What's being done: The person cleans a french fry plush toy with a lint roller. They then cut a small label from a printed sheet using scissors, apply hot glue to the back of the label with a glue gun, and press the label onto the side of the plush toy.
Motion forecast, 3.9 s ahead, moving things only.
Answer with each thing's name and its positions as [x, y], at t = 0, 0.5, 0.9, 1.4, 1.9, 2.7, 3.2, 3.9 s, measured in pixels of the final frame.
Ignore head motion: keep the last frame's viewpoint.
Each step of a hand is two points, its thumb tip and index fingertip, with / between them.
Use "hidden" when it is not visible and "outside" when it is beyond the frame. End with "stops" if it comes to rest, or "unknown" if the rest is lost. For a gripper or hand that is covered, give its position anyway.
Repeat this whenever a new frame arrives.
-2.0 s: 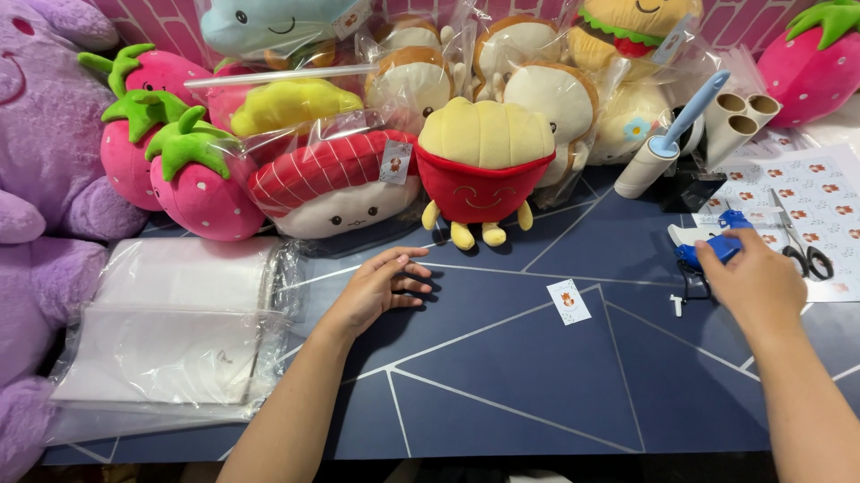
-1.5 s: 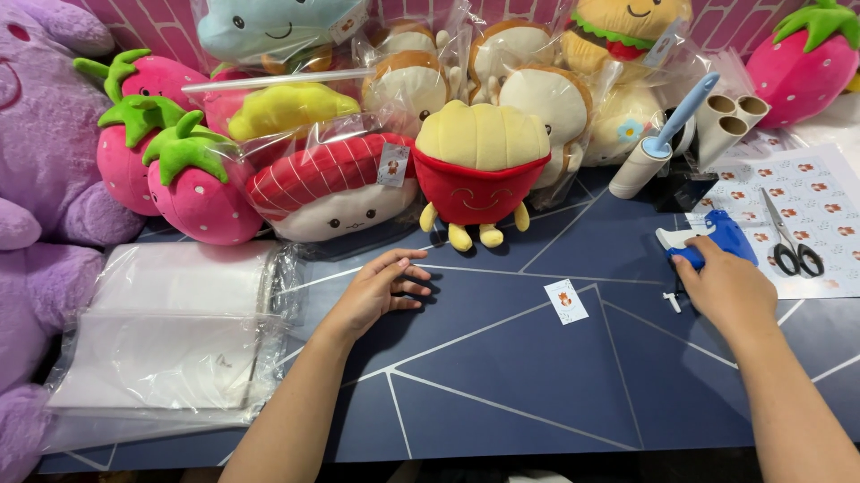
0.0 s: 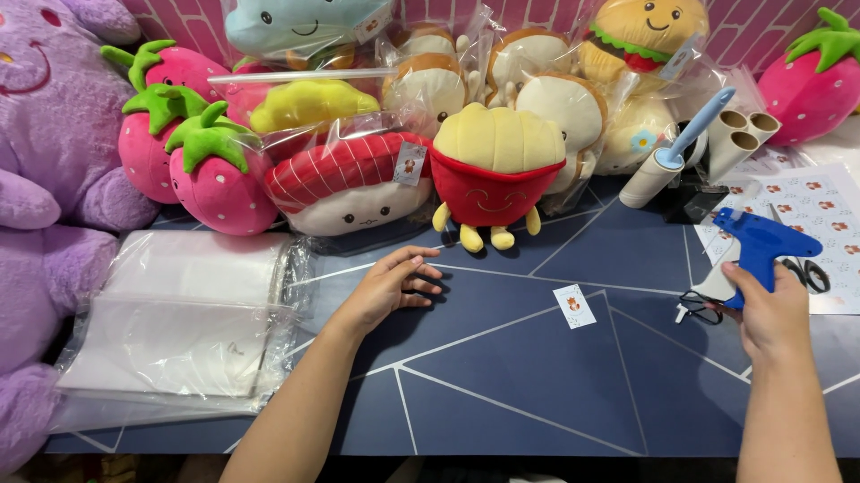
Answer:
blue and white tagging gun: [758, 246] [648, 268] [640, 262] [612, 262] [652, 256] [650, 257] [650, 257] [669, 250]
small printed paper label: [574, 306] [574, 306] [574, 306] [574, 306] [574, 306] [458, 301] [440, 298] [431, 292]
left hand: [421, 258]/[439, 255] [424, 261]/[440, 259] [434, 272]/[446, 266] [432, 272]/[446, 267] [475, 311]/[486, 301] [457, 309]/[463, 287] [457, 313]/[443, 280] [425, 297]/[430, 296]
right hand: [727, 262]/[737, 258] [632, 285]/[614, 289] [630, 271]/[613, 285] [603, 277]/[606, 286] [651, 261]/[653, 266] [647, 263]/[648, 268] [648, 264]/[647, 266] [646, 276]/[657, 263]

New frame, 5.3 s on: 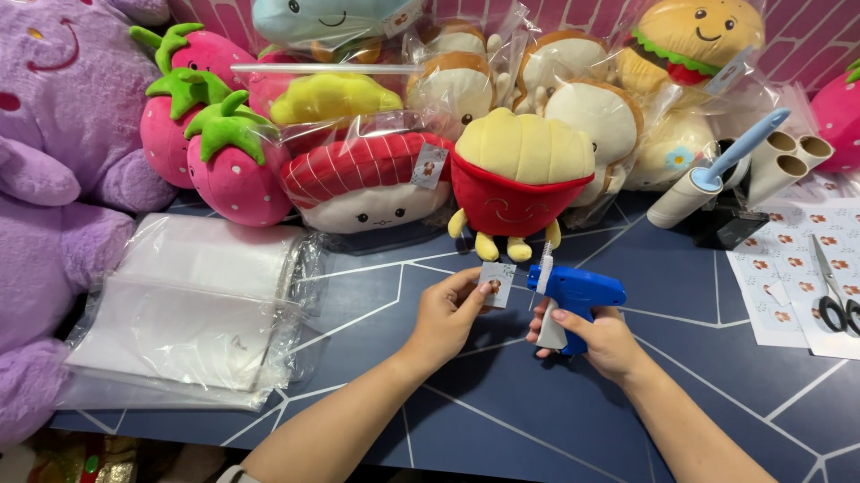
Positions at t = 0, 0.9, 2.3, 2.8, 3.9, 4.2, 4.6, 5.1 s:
blue and white tagging gun: [574, 295] [578, 299] [576, 308] [571, 311] stops
left hand: [489, 285]/[494, 270] [494, 288]/[510, 276] [509, 297]/[503, 276] [498, 287]/[496, 279] [498, 286]/[496, 280] [497, 288]/[495, 272] [498, 283]/[492, 277] [500, 294]/[500, 285]
right hand: [548, 311]/[536, 310] [544, 309]/[531, 312] [541, 317]/[529, 318] [537, 319]/[528, 318] [534, 315]/[525, 313] [532, 318]/[524, 314] [528, 319]/[523, 316] [529, 320]/[520, 321]

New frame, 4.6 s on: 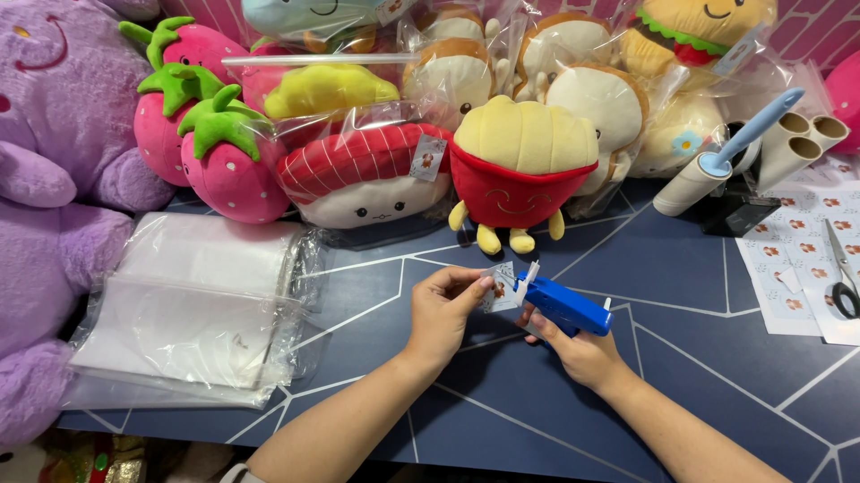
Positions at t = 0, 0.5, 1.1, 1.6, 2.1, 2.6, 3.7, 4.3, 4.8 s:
blue and white tagging gun: [563, 309] [566, 312] [568, 311] [569, 308] [561, 307] [587, 275] [650, 265] stops
small printed paper label: [500, 287] [504, 285] [509, 287] [515, 289] [512, 291] [538, 272] [608, 259] stops
red and yellow french fry plush: [524, 168] [524, 168] [524, 168] [524, 168] [524, 168] [524, 168] [524, 168] [519, 175] [514, 274]
left hand: [495, 278]/[489, 271] [497, 288]/[496, 280] [498, 289]/[502, 285] [502, 291]/[482, 269] [507, 299]/[495, 271] [504, 302]/[489, 255] [492, 288]/[499, 282] [497, 283]/[504, 278] [528, 299]/[508, 232]
right hand: [527, 313]/[521, 310] [527, 314]/[518, 315] [527, 321]/[518, 322] [520, 312]/[508, 322] [524, 317]/[509, 317] [559, 294]/[557, 272] [664, 236]/[688, 234] [536, 200]/[577, 131] [523, 293]/[586, 208]

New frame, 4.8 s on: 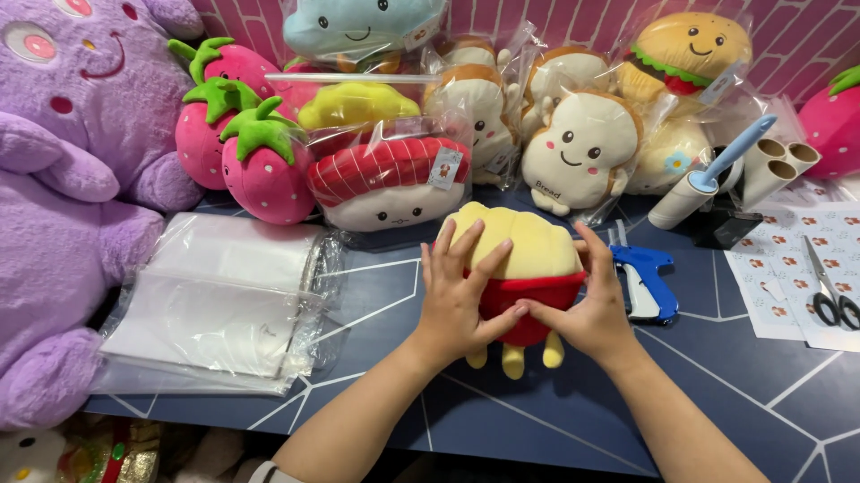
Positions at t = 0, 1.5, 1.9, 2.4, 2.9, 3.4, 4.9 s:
blue and white tagging gun: [642, 272] [642, 272] [642, 272] [642, 272] [642, 272] [642, 272] [751, 286]
small printed paper label: [603, 271] [603, 271] [603, 271] [603, 271] [603, 271] [603, 271] [695, 256]
red and yellow french fry plush: [516, 282] [505, 295] [503, 298] [510, 304] [504, 312] [512, 318] [526, 317]
left hand: [529, 306]/[511, 243] [521, 304]/[515, 282] [517, 298]/[516, 294] [496, 299]/[495, 296] [500, 305]/[492, 273] [494, 307]/[499, 303] [507, 295]/[507, 297]
right hand: [523, 302]/[582, 224] [545, 304]/[550, 270] [546, 299]/[552, 264] [529, 356]/[550, 249] [514, 352]/[540, 264] [648, 289]/[655, 282] [695, 308]/[700, 268]

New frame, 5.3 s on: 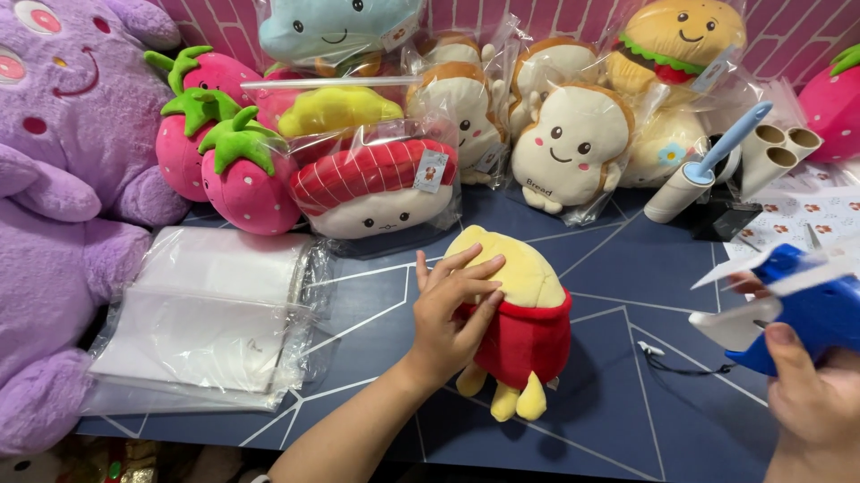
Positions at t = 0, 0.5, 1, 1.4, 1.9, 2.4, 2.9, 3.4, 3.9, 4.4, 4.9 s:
blue and white tagging gun: [801, 311] [623, 353] [620, 349] [616, 360] [617, 369] [620, 371] [618, 370] [617, 369] [613, 366] [604, 365] [605, 363]
small printed paper label: [731, 268] [560, 337] [557, 337] [548, 344] [552, 348] [556, 349] [552, 348] [552, 350] [551, 345] [544, 346] [548, 352]
left hand: [499, 293]/[498, 295] [506, 304]/[508, 295] [512, 309]/[511, 310] [515, 308]/[515, 305] [523, 319]/[521, 313] [513, 315]/[520, 294] [521, 315]/[518, 308] [522, 313]/[522, 315] [528, 317]/[525, 314] [531, 324]/[523, 325] [534, 333]/[526, 339]
right hand: [771, 320]/[784, 266] [603, 369]/[574, 351] [605, 369]/[599, 356] [598, 382]/[597, 378] [596, 386]/[586, 359] [600, 390]/[590, 363] [594, 387]/[569, 369] [596, 388]/[590, 380] [592, 382]/[587, 366] [583, 380]/[579, 362] [584, 382]/[579, 363]

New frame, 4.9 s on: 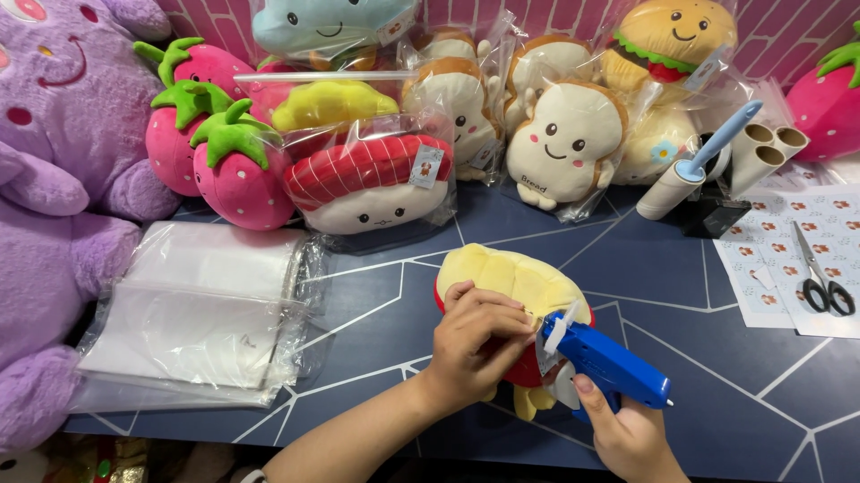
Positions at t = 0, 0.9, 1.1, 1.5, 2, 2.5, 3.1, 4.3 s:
blue and white tagging gun: [602, 360] [598, 351] [605, 351] [607, 350] [616, 346] [637, 340] [707, 277] [782, 282]
small printed paper label: [546, 349] [543, 339] [547, 340] [550, 339] [556, 327] [547, 291] [551, 269] [554, 275]
red and yellow french fry plush: [513, 325] [509, 323] [511, 322] [508, 320] [506, 311] [497, 293] [499, 282] [493, 285]
left hand: [532, 330]/[525, 336] [512, 316]/[497, 340] [478, 299]/[464, 299] [446, 255]/[471, 246] [445, 254]/[458, 253] [430, 241]/[436, 258] [430, 247]/[443, 241] [424, 241]/[434, 242]
right hand: [581, 379]/[575, 360] [578, 356]/[566, 359] [584, 359]/[571, 359] [588, 359]/[573, 362] [594, 350]/[566, 328] [618, 339]/[587, 330] [695, 283]/[720, 266] [697, 235]/[693, 231]

